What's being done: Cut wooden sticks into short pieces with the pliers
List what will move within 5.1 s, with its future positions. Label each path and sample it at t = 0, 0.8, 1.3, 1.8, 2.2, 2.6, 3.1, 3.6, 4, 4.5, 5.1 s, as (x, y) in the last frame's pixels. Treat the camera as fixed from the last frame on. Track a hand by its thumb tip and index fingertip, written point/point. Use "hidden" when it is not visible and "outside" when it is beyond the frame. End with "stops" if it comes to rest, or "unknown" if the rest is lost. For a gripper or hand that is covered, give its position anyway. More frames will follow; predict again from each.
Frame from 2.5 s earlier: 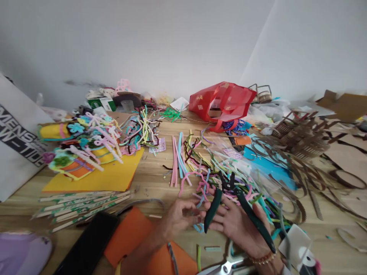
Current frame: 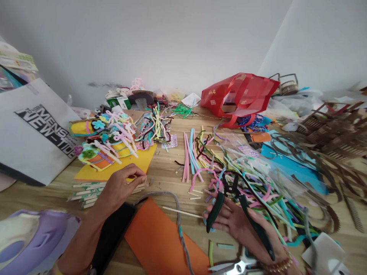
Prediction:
green-handled pliers: (231, 197) (233, 196) (232, 195) (233, 196) (233, 196) (235, 196) (240, 193) stops
short wooden stick piece: (139, 182) (188, 184) (195, 192) (196, 189) (199, 189) (202, 190) (207, 195) (212, 201) (212, 202) (210, 203) (210, 205)
short wooden stick piece: (196, 199) (196, 199) (196, 199) (196, 199) (196, 199) (200, 186) (206, 194) (210, 202) (211, 203) hidden hidden
left hand: (146, 176)/(145, 181) (196, 187)/(195, 189) (198, 195)/(200, 194) (197, 188)/(199, 194) (197, 190)/(203, 191) (204, 190)/(203, 194) (208, 200)/(208, 199) (212, 205)/(211, 209) (214, 207)/(211, 208) (210, 207)/(211, 209) (210, 209)/(211, 213)
right hand: (246, 206)/(212, 195) (248, 208)/(216, 196) (247, 208)/(219, 197) (246, 207)/(219, 197) (244, 206)/(218, 197) (252, 208)/(218, 194) (259, 207)/(224, 194) (259, 208)/(221, 192) (259, 208)/(221, 192) (262, 207)/(223, 191) (263, 208)/(223, 193)

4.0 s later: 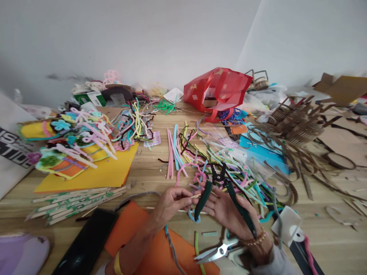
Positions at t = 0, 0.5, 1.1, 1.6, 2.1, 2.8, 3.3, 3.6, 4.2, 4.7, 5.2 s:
green-handled pliers: (218, 185) (220, 184) (219, 185) (219, 187) (219, 188) (218, 187) (220, 186) (216, 193) (211, 201) (209, 213) (211, 214)
short wooden stick piece: (195, 196) (194, 197) (194, 199) (194, 201) (194, 200) (194, 200) (187, 189) (189, 193) (190, 198) (192, 211) (193, 226)
short wooden stick piece: (194, 197) hidden hidden hidden hidden hidden (185, 187) (187, 189) hidden hidden hidden
left hand: (197, 201)/(195, 202) (193, 201)/(195, 203) (194, 203)/(195, 207) (196, 205)/(192, 213) (200, 207)/(193, 209) (200, 205)/(191, 208) (193, 191)/(190, 192) (194, 193)/(190, 195) (198, 198)/(191, 201) (191, 221)/(188, 223) (195, 229)/(189, 234)
right hand: (235, 195)/(203, 185) (238, 194)/(205, 185) (238, 195)/(204, 187) (238, 197)/(204, 188) (238, 202)/(203, 188) (236, 202)/(201, 189) (239, 198)/(203, 187) (239, 211)/(200, 196) (233, 221)/(199, 208) (240, 242)/(211, 250) (245, 242)/(205, 240)

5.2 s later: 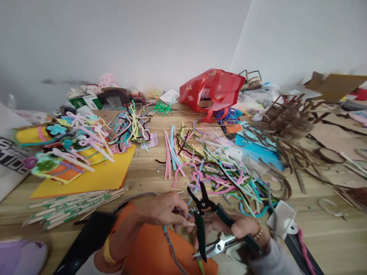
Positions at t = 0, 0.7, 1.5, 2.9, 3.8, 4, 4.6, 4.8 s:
green-handled pliers: (206, 210) (214, 186) (213, 186) (208, 203) stops
short wooden stick piece: (190, 223) (190, 195) stops
left hand: (191, 227)/(186, 232) (193, 194)/(189, 201) (195, 195)/(189, 200) (195, 195)/(190, 199) (196, 197)/(190, 202) stops
right hand: (238, 235)/(201, 236) (230, 196)/(198, 190) (227, 200)/(198, 190) (209, 225)/(199, 190) (209, 228)/(194, 190) stops

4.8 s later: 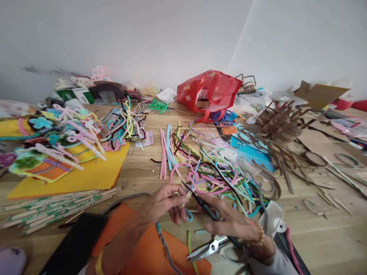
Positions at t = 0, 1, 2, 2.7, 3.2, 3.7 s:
green-handled pliers: (203, 205) (202, 207) (201, 206) (200, 197) (200, 197) (196, 194)
short wooden stick piece: (186, 198) (186, 199) (185, 198) (189, 194) (191, 194) (187, 190)
left hand: (192, 199)/(188, 203) (191, 201)/(185, 206) (190, 200)/(185, 204) (193, 194)/(191, 202) (195, 193)/(192, 201) (189, 187)/(188, 196)
right hand: (207, 230)/(192, 192) (207, 231)/(189, 195) (205, 230)/(193, 194) (201, 217)/(195, 193) (201, 215)/(198, 203) (197, 210)/(198, 202)

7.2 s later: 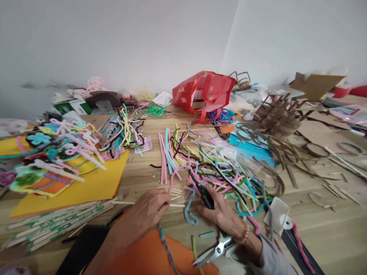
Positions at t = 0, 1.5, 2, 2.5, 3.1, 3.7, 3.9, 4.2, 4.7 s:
green-handled pliers: (202, 191) (201, 192) (212, 191) (212, 198) (209, 202) (205, 201) (206, 202) (207, 199) (212, 194)
long wooden stick: (149, 204) (151, 192) (156, 195) (149, 204) (167, 230) stops
short wooden stick piece: (175, 196) (175, 196) (187, 184) (188, 189) (189, 196) (187, 196) (187, 196) (187, 196) (184, 192)
left hand: (166, 206)/(171, 208) (176, 190)/(181, 191) (188, 184)/(188, 189) (188, 193)/(193, 197) (193, 197)/(189, 199) (190, 196)/(189, 196) (192, 195)/(191, 196) (191, 197)/(190, 197) (189, 193)/(189, 191)
right hand: (200, 208)/(198, 196) (200, 208)/(198, 196) (206, 207)/(203, 189) (206, 215)/(199, 188) (204, 220)/(197, 189) (204, 222)/(195, 191) (204, 223)/(195, 192) (205, 224)/(195, 194) (211, 213)/(202, 192)

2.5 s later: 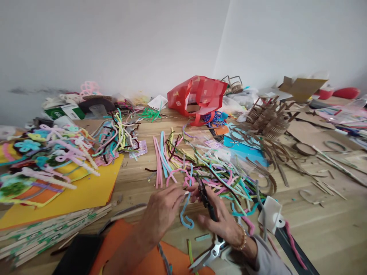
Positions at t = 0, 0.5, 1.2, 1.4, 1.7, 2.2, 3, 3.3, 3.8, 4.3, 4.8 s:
green-handled pliers: (206, 200) (203, 204) (200, 204) (200, 204) (202, 202) (206, 196) (210, 186) (213, 183) (207, 187) (209, 185) (209, 185)
long wooden stick: (143, 209) (162, 235) (161, 237) (162, 237) (162, 237) (163, 235) (205, 187) (210, 187) (206, 186) (199, 186) (200, 186)
left hand: (183, 196)/(188, 199) (187, 199)/(185, 202) (185, 199)/(185, 199) (186, 198)/(186, 199) (186, 199)/(186, 200) (183, 196)/(184, 194) (175, 189)/(175, 183) (187, 194)/(184, 194) (188, 203)/(187, 213) stops
right hand: (200, 218)/(193, 191) (199, 222)/(192, 192) (199, 225)/(190, 194) (199, 226)/(190, 195) (199, 226)/(189, 196) (205, 215)/(197, 194) (215, 198)/(199, 188) (218, 192)/(201, 187) (214, 194)/(198, 195) (215, 192)/(199, 192) (216, 191)/(199, 191)

